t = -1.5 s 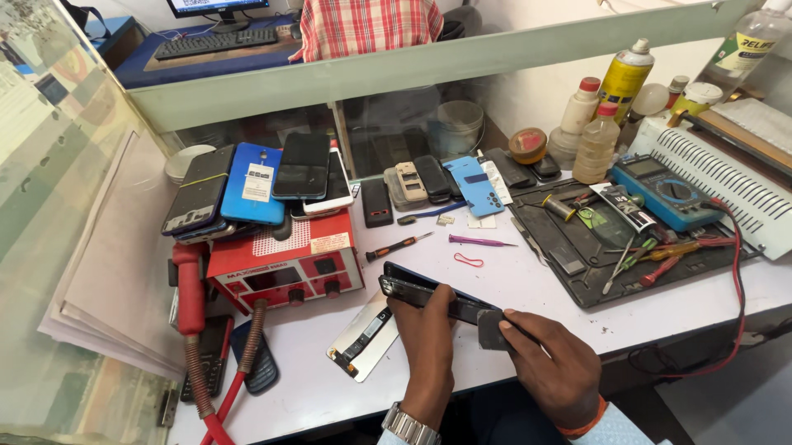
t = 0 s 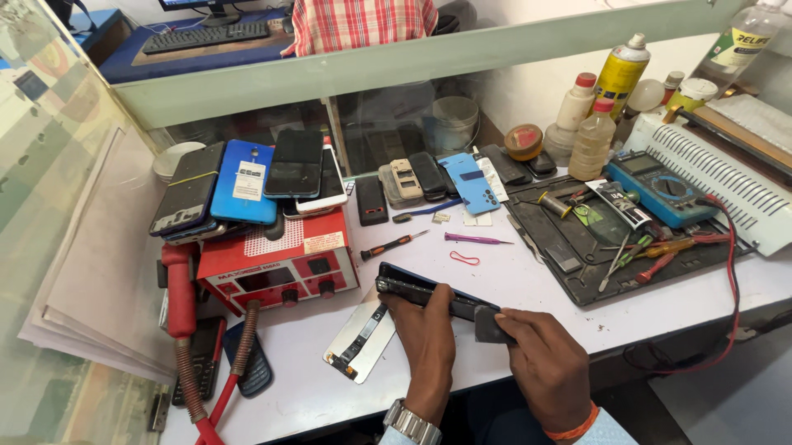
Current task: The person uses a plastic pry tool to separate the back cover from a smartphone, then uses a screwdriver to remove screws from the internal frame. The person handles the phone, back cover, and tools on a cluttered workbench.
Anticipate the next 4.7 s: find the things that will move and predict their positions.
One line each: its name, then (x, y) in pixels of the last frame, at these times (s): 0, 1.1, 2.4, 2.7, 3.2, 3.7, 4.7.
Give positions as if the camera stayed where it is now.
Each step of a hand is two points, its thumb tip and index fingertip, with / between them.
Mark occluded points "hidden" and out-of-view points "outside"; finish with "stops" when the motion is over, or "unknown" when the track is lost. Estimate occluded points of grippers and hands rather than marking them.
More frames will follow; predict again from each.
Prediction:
flat dark pry card: (490, 324) (494, 324) (501, 322) (488, 305) (482, 308) hidden hidden
left hand: (445, 289)/(395, 291) (448, 288)/(397, 284) (448, 290)/(390, 290) (448, 293)/(390, 288) (448, 294)/(393, 287) (441, 296)/(419, 287) (455, 300)/(425, 281)
right hand: (517, 337)/(503, 313) (514, 333)/(508, 317) (502, 326)/(485, 300) (496, 326)/(476, 319) (495, 326)/(502, 320) (486, 337)/(486, 322) (481, 338)/(487, 321)

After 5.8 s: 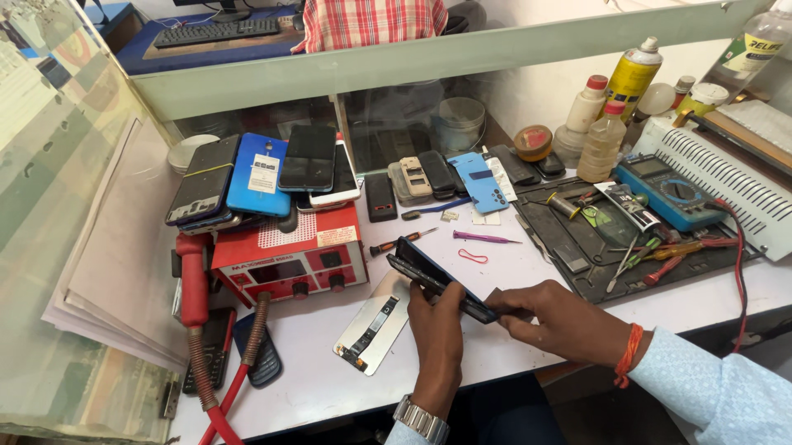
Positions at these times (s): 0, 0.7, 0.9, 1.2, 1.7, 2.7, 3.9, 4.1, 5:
black smartphone body: (439, 286) (440, 290) (438, 291) (437, 290) (463, 304) (438, 301) (455, 294) (451, 308) (431, 293)
dark blue phone back cover: (445, 274) (458, 293) (458, 294) (454, 282) (486, 281) (505, 259) (493, 282) stops
left hand: (456, 286)/(450, 279) (483, 321)/(453, 272) (485, 323)/(452, 270) (494, 316)/(444, 269) (506, 317)/(448, 270) (476, 318)/(418, 270) (455, 333)/(433, 298) (421, 324)/(434, 315) (407, 319)/(424, 308)
right hand: (502, 326)/(483, 311) (451, 299)/(438, 257) (452, 298)/(441, 255) (463, 304)/(440, 265) (484, 302)/(497, 304) (497, 284)/(501, 281) (490, 255)/(470, 258) (476, 255)/(459, 256) (509, 267)/(518, 272)

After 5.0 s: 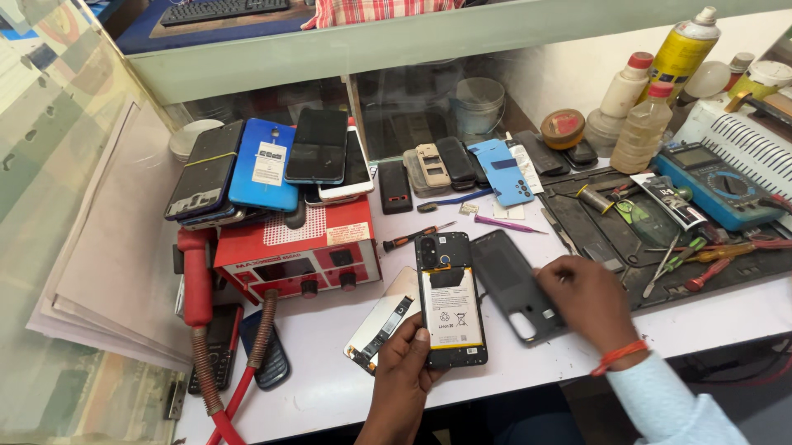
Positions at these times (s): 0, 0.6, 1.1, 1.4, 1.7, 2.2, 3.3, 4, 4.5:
black smartphone body: (449, 299) (427, 296) (422, 310) (418, 337) (346, 356) (324, 342) (453, 311) (515, 313) (508, 307)
dark blue phone back cover: (517, 287) (531, 284) (475, 292) (471, 283) (470, 266) (428, 292) (390, 327) stops
flat dark pry card: hidden hidden hidden (452, 319) (430, 321) (382, 346) (356, 366) stops
silver display panel with flex cable: (386, 321) (386, 321) (386, 321) (386, 321) (386, 321) (369, 324) (325, 338) stops
left hand: (423, 329)/(441, 315) (404, 326)/(415, 311) (396, 339)/(409, 323) (386, 372)/(400, 352) (312, 396)/(322, 373) (293, 389)/(307, 365) (422, 344)/(435, 329) (500, 337)/(504, 330) (493, 331)/(488, 323)
right hand: (537, 272)/(546, 277) (558, 271)/(565, 278) (498, 286)/(492, 299) (493, 286)/(474, 302) (482, 281)/(455, 284) (434, 306)/(407, 308) (490, 296)/(478, 302) (535, 303)/(525, 305) (525, 297)/(525, 301)

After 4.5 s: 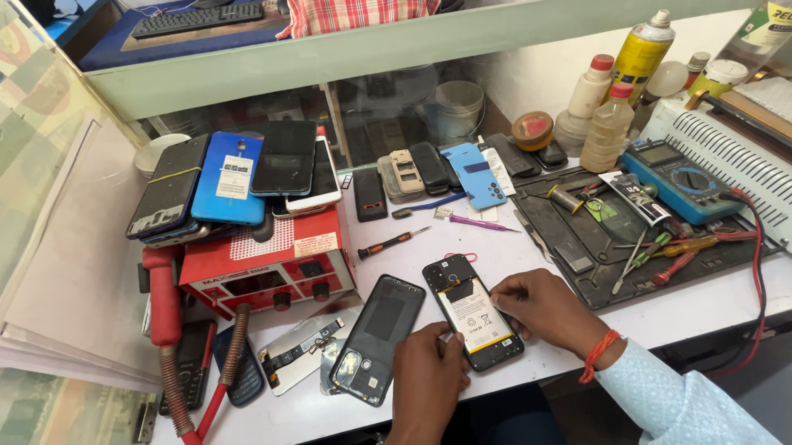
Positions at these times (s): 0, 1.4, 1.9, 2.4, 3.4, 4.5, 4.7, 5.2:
black smartphone body: (473, 311) (457, 312) (457, 312) (457, 312) (446, 306) stops
orange and black screwdriver: (391, 242) (391, 242) (391, 242) (374, 245) (511, 294) (505, 309) (504, 309) (498, 316)
red rubber band: (463, 257) (461, 258) (453, 235) (446, 211) stops
left hand: (460, 336)/(456, 328) (423, 328)/(414, 307) (439, 337)/(421, 313) (483, 374)/(441, 318) (467, 371)/(455, 333) (460, 366)/(453, 342) stops
right hand: (493, 300)/(495, 304) (465, 266)/(463, 254) (471, 218)/(474, 217) (393, 242)/(382, 223) (521, 301)/(529, 252) (513, 320)/(521, 274) (511, 319)/(519, 274) (506, 327)/(500, 277)

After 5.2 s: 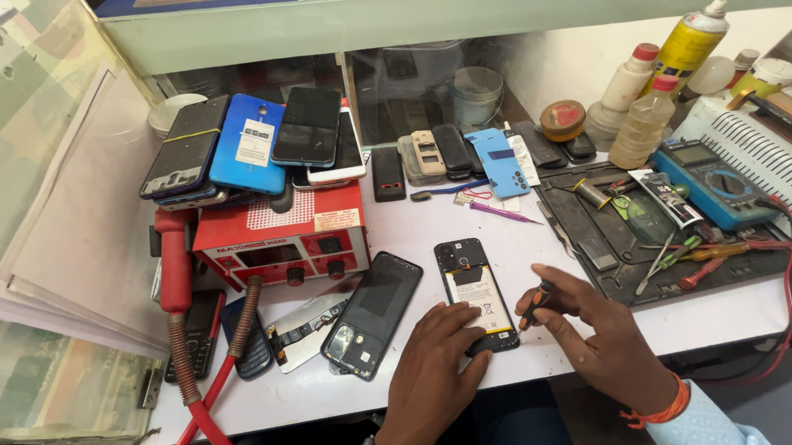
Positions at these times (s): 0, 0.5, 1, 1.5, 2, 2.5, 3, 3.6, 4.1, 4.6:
orange and black screwdriver: (535, 308) (535, 310) (528, 312) (531, 308) (535, 316) (533, 321) (526, 331) (531, 333) (535, 312) (527, 316)
left hand: (485, 357)/(479, 333) (484, 356)/(478, 333) (486, 356)/(480, 334) (514, 331)/(523, 326) (517, 337)/(525, 334) (521, 343)/(519, 338) (523, 337)/(527, 326) (537, 347)/(538, 329) (519, 338)/(533, 322) (488, 326)/(521, 304)
right hand: (539, 320)/(537, 267) (528, 326)/(531, 278) (529, 326)/(522, 282) (535, 322)/(526, 277) (534, 311)/(533, 277) (544, 308)/(528, 285) (530, 319)/(522, 295) (538, 325)/(510, 284) (532, 322)/(521, 282) (535, 322)/(521, 286)

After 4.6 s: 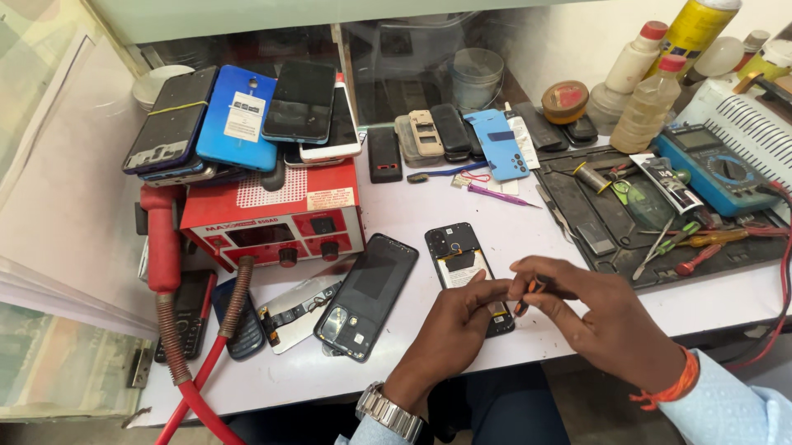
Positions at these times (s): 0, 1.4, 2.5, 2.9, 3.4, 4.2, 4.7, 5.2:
orange and black screwdriver: (525, 298) (529, 314) (528, 321) (525, 324) (519, 322) (529, 310) (519, 318) (518, 323)
left hand: (484, 308)/(519, 287) (524, 327)/(531, 325) (523, 328)/(537, 320) (524, 331)/(531, 321) (525, 335)/(524, 320) (525, 333)/(524, 319) (521, 328)/(528, 312) (526, 337)/(527, 311)
right hand: (532, 305)/(520, 268) (535, 310)/(534, 274) (531, 321)/(537, 309) (540, 330)/(526, 311) (520, 318)/(533, 300) (527, 309)/(559, 290) (548, 330)/(526, 309) (530, 323)/(530, 307)

